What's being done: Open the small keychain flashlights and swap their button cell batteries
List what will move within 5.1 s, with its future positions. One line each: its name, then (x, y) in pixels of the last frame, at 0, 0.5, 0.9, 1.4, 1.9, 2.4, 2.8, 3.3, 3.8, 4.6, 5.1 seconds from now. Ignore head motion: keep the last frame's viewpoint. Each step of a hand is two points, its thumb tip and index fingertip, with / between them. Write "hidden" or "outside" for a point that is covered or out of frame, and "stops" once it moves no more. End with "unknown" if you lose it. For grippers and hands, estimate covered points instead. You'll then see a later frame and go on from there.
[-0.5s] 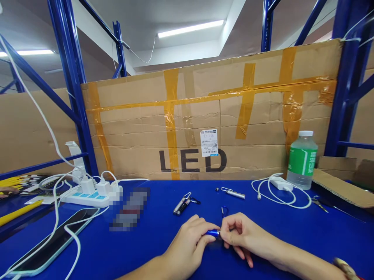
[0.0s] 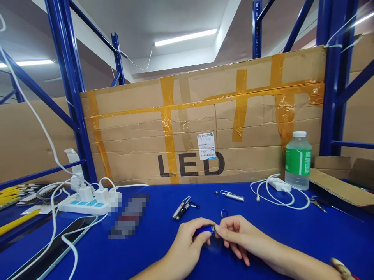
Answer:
blue keychain flashlight body: (207, 229) (207, 228) (207, 229) (208, 235) (209, 239) (209, 236) (208, 233) (207, 232) (207, 230) (198, 224) (193, 220)
left hand: (212, 231)/(219, 228) (210, 228)/(218, 230) (209, 231)/(217, 233) (209, 236)/(217, 241) (210, 243)/(214, 242) (211, 241)/(215, 238) (209, 236)/(213, 234) (209, 235)/(214, 230) (212, 232)/(222, 225) unknown
right hand: (211, 230)/(220, 240) (211, 226)/(214, 227) (213, 228)/(214, 228) (210, 236)/(218, 236) (213, 239)/(220, 244) (210, 241)/(224, 244) (209, 230)/(224, 241) (212, 229)/(223, 240) (213, 223)/(224, 237) (226, 217)/(221, 209) (223, 216)/(218, 212)

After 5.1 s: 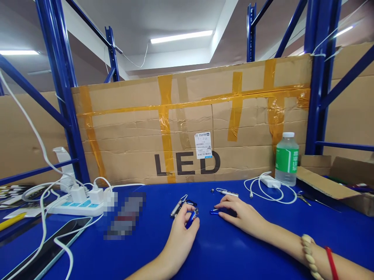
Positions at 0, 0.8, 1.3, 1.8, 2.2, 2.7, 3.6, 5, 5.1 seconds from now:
blue keychain flashlight body: (192, 217) (190, 215) (191, 216) (190, 217) (190, 217) (188, 218) (197, 222) stops
blue flashlight end cap with clip: (215, 212) (219, 215) (220, 216) (222, 220) (221, 222) (217, 215) (212, 229) (211, 234) (211, 234)
left hand: (201, 218)/(197, 215) (196, 218)/(199, 217) (198, 219)/(199, 216) (198, 219)/(199, 216) (199, 219)/(198, 216) (202, 213)/(196, 217) (209, 221)/(201, 227) stops
right hand: (220, 213)/(215, 209) (219, 217)/(219, 217) (218, 218)/(218, 218) (217, 221)/(220, 222) (218, 222)/(218, 224) (212, 216)/(213, 220) (208, 234)/(211, 233) (213, 238)/(209, 236) (213, 238)/(209, 236)

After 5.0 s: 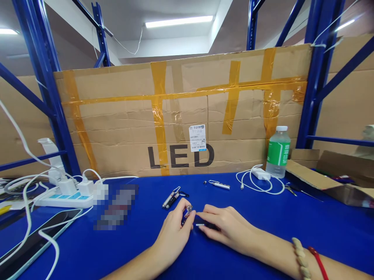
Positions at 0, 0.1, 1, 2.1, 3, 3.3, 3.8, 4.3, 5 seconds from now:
blue keychain flashlight body: (187, 214) (188, 215) (189, 217) (195, 217) (194, 218) (193, 218) (193, 220) (196, 213) (196, 216)
blue flashlight end cap with clip: (200, 223) (201, 223) (200, 228) (202, 206) (200, 206) (200, 206) (201, 205) (201, 202) (204, 202)
left hand: (195, 210)/(191, 217) (196, 211)/(192, 219) (201, 214)/(192, 223) (203, 217)/(199, 223) (200, 216)/(200, 218) (201, 216)/(202, 218) (202, 217)/(198, 225) (201, 212)/(202, 224) (203, 216)/(204, 224)
right hand: (202, 227)/(198, 225) (202, 227)/(199, 225) (201, 229)/(205, 231) (207, 210)/(199, 207) (205, 212)/(199, 212) (205, 211)/(199, 211) (205, 211)/(199, 211) (207, 208)/(198, 205) (207, 206)/(200, 203)

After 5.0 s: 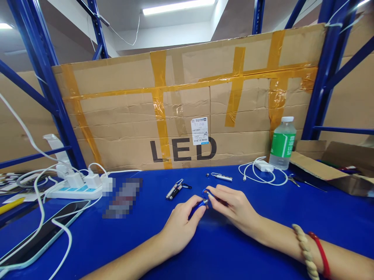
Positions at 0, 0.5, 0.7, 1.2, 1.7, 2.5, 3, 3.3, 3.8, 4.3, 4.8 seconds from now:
blue keychain flashlight body: (199, 205) (196, 207) (193, 205) (190, 205) (188, 208) (187, 207) (188, 208) (192, 205) (191, 203) (193, 204) (195, 204)
blue flashlight end cap with clip: (207, 192) (205, 194) (204, 194) (207, 197) (211, 193) (211, 192) (211, 190) (204, 193) (202, 196) (203, 204) (203, 202)
left hand: (205, 206)/(207, 213) (202, 204)/(203, 210) (200, 202)/(201, 205) (189, 209)/(195, 204) (187, 209)/(194, 205) (190, 206)/(195, 204) (191, 204)/(196, 202) (201, 200)/(200, 192) (199, 198)/(200, 204) (199, 197)/(197, 214) (202, 200)/(201, 215)
right hand: (210, 196)/(203, 194) (208, 198)/(203, 200) (207, 199)/(201, 199) (209, 202)/(201, 194) (213, 200)/(208, 187) (217, 196)/(211, 195) (215, 191)/(210, 189) (212, 200)/(207, 199) (210, 204)/(202, 200) (207, 209)/(196, 197) (208, 209)/(201, 207)

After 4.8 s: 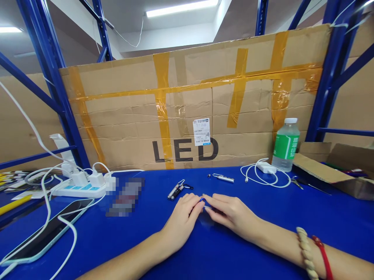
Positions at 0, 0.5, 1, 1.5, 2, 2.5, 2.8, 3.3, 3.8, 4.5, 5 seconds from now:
blue keychain flashlight body: (196, 204) (199, 205) (199, 208) (193, 203) (186, 201) (189, 204) (190, 207) (191, 198) (188, 196) (189, 198) (193, 202)
blue flashlight end cap with clip: (205, 202) (204, 200) (204, 200) (211, 192) (216, 193) (219, 193) hidden hidden hidden hidden hidden
silver button cell battery: (200, 202) (200, 202) (200, 202) (200, 202) (200, 202) (200, 202) (200, 202) (203, 206) (205, 209) stops
left hand: (203, 200)/(202, 216) (204, 202)/(204, 215) (207, 206)/(209, 215) (201, 201)/(202, 203) (191, 199)/(191, 202) (191, 199)/(191, 193) (197, 207)/(193, 203) (195, 198)/(198, 197) (194, 193)/(194, 192) (195, 196)/(197, 195) (200, 201)/(202, 196)
right hand: (209, 209)/(203, 207) (210, 205)/(203, 206) (211, 204)/(201, 199) (215, 189)/(206, 185) (221, 188)/(216, 187) (219, 190)/(213, 190) (211, 201)/(203, 196) (208, 210)/(202, 207) (207, 211)/(204, 212) (209, 209)/(205, 209) (208, 210)/(207, 210)

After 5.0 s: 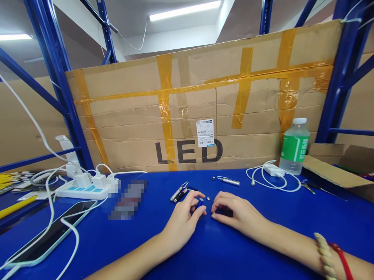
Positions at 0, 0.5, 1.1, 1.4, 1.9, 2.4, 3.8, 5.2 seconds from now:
blue keychain flashlight body: (198, 206) (204, 212) (205, 213) (204, 213) (205, 214) (205, 216) (200, 212) (204, 210)
silver button cell battery: (212, 213) (210, 209) (210, 211) (211, 211) (211, 213) (211, 215) (204, 210) (207, 209)
left hand: (205, 205)/(207, 201) (210, 214)/(209, 215) (210, 214)/(211, 213) (210, 215)/(212, 214) (212, 216)/(212, 213) (212, 218)/(213, 215) (208, 210)/(203, 210) (208, 210)/(210, 220)
right hand: (214, 215)/(213, 215) (216, 211)/(209, 208) (217, 213)/(209, 212) (216, 213)/(210, 213) (216, 216)/(210, 217) (216, 218)/(211, 220) (216, 208)/(215, 209) (212, 210)/(210, 212)

